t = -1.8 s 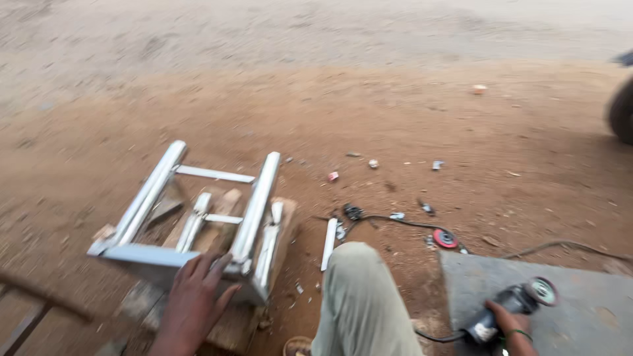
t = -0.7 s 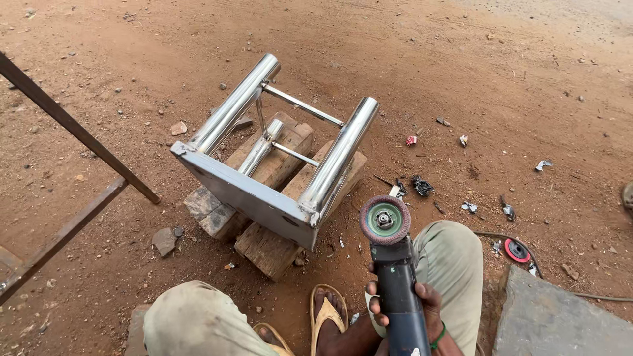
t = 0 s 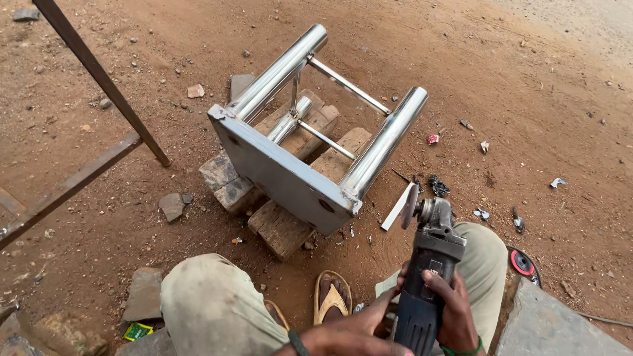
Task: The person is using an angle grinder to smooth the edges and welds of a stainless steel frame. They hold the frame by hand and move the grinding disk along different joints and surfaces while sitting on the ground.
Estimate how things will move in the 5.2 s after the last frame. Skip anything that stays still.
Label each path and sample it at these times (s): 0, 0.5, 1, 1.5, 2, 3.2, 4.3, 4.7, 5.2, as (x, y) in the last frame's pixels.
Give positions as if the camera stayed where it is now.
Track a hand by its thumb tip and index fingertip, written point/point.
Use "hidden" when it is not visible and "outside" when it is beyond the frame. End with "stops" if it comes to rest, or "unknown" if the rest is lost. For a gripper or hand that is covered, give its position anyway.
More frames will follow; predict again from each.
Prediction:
stainless steel stool frame: (310, 131) (310, 131) (310, 131) (310, 131) (310, 131) (298, 187) (287, 200) stops
corded angle grinder: (430, 269) (423, 267) (424, 257) (421, 256) (426, 274) (426, 275) (430, 243) (427, 241) (420, 236)
left hand: (407, 330)/(417, 292) (429, 312)/(412, 270) (423, 300)/(411, 264) (421, 294)/(405, 266) (362, 256)/(354, 218) (345, 241)/(327, 225) (446, 267)/(430, 243) (440, 265)/(428, 235) (434, 258)/(415, 232)
right hand: (426, 274)/(413, 264) (397, 294)/(437, 258) (397, 288)/(445, 253) (391, 285)/(437, 250) (402, 284)/(426, 256) (413, 275)/(424, 255) (408, 250)/(438, 232) (410, 247)/(439, 225) (402, 242)/(432, 219)

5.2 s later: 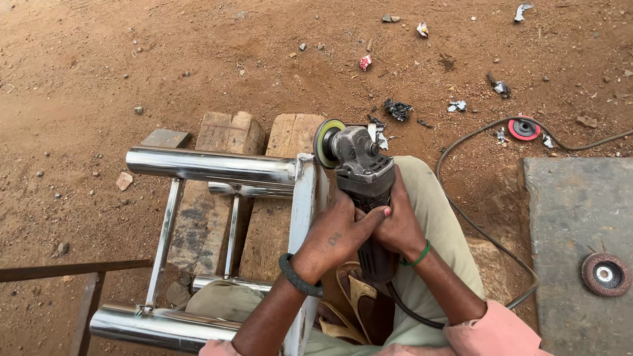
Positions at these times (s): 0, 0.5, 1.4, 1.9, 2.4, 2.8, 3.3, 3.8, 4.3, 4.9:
stainless steel stool frame: (223, 252) (223, 252) (223, 252) (219, 257) (216, 261) (215, 263) (216, 271) (214, 274) stops
corded angle grinder: (367, 193) (374, 193) (366, 188) (312, 193) (249, 198) (332, 199) (328, 195) (333, 198) (333, 200) (338, 201)
left hand: (386, 212)/(363, 189) (397, 225)/(383, 182) (383, 207)/(369, 170) unknown

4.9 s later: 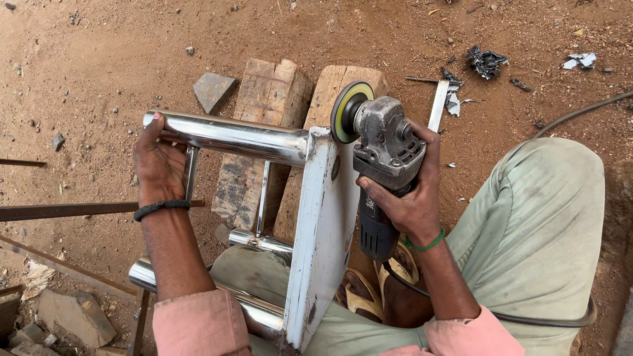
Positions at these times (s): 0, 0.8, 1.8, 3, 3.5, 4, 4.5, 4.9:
stainless steel stool frame: (255, 225) (254, 223) (253, 222) (251, 217) (251, 215) (253, 210) (227, 193) (223, 187)
corded angle grinder: (385, 173) (390, 170) (388, 171) (379, 169) (386, 150) (389, 152) (421, 199) (415, 174)
left hand: (157, 117)/(163, 117) (162, 115)/(168, 113) (159, 115)/(166, 113) (159, 113)/(165, 112) (152, 111)/(157, 113) (158, 117)/(151, 126) (160, 99)/(128, 100) (183, 93)/(140, 83)
right hand: (360, 181)/(403, 125) (366, 183)/(408, 125) (365, 182)/(405, 123) (357, 185)/(396, 121) (362, 161)/(408, 103) (365, 162)/(406, 97) (416, 180)/(405, 121) (409, 165)/(404, 102)

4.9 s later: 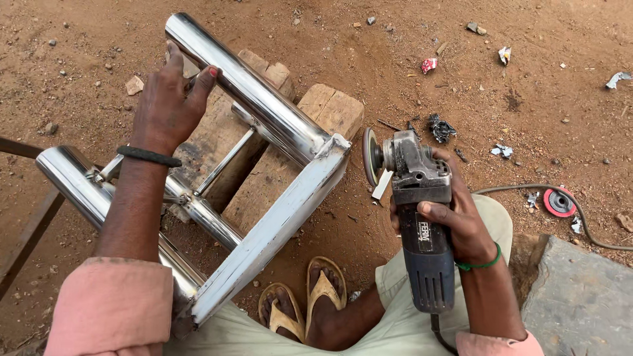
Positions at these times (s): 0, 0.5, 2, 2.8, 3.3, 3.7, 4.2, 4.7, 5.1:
stainless steel stool frame: (208, 178) (208, 166) (202, 162) (231, 147) (262, 149) (261, 147) (262, 141) (250, 142) (251, 140)
corded angle grinder: (423, 218) (418, 210) (410, 179) (456, 286) (405, 277) (397, 264) (406, 287) (396, 291) (395, 289)
left hand: (214, 73)/(168, 47) (219, 71)/(176, 42) (220, 67)/(187, 45) (287, 89)/(271, 37) (293, 220)/(274, 192) (298, 218)/(269, 204) (288, 219)/(277, 185) (280, 219)/(274, 182) (279, 219)/(274, 181)
right hand: (425, 208)/(425, 151) (411, 203)/(418, 148) (384, 182)/(427, 125) (478, 277)/(441, 246) (388, 282)/(421, 224) (371, 270)/(423, 219) (392, 280)/(427, 226) (380, 288)/(405, 229) (386, 286)/(405, 226)

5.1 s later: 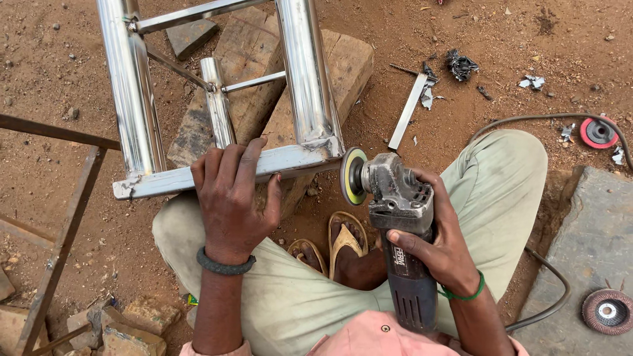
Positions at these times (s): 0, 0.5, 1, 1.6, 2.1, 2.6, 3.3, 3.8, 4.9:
stainless steel stool frame: (226, 94) (226, 100) (234, 106) (242, 111) (243, 111) (229, 104) (228, 110) (222, 115) (215, 115)
corded angle grinder: (404, 235) (404, 225) (406, 217) (397, 203) (398, 208) (410, 227) (400, 225) (398, 227) (409, 182)
left hand: (274, 178)/(260, 138) (273, 181)/(261, 146) (276, 186)/(264, 153) (272, 192)/(264, 156) (274, 191)/(265, 157) (273, 185)/(259, 150) (276, 183)/(261, 145) (277, 183)/(261, 144) (278, 180)/(259, 140)
right hand: (393, 234)/(410, 169) (390, 230)/(412, 165) (386, 221)/(413, 155) (375, 216)/(412, 147) (376, 218)/(415, 150) (383, 234)/(424, 172) (374, 236)/(419, 176) (373, 238)/(418, 182) (383, 199)/(417, 119)

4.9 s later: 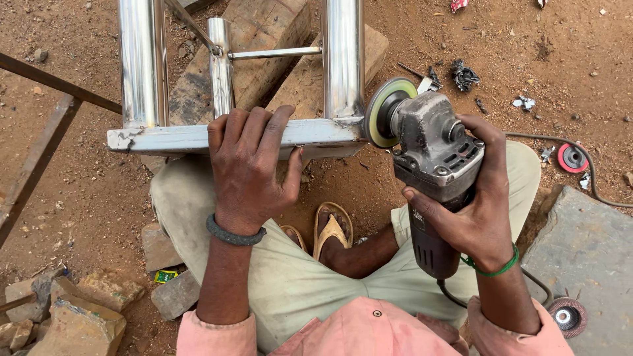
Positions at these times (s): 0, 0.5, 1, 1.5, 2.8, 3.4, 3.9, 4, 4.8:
stainless steel stool frame: (242, 67) (234, 81) (243, 82) (245, 82) (251, 70) (255, 64) (260, 64) (268, 71) (342, 120)
corded angle grinder: (437, 178) (441, 161) (461, 159) (461, 157) (464, 148) (449, 183) (428, 189) (435, 191) (508, 174)
left hand: (294, 153)/(286, 106) (297, 152)/(278, 112) (302, 149)/(270, 113) (302, 151)/(272, 115) (303, 149)/(275, 115) (304, 164)/(272, 121) (321, 146)/(286, 144) (298, 143)/(274, 150) (145, 83)/(182, 84)
right hand: (407, 191)/(459, 117) (410, 176)/(459, 96) (432, 173)/(470, 86) (433, 173)/(471, 87) (429, 168)/(470, 69) (461, 151)/(443, 139) (446, 156)/(434, 140) (456, 155)/(440, 139) (539, 177)/(504, 151)

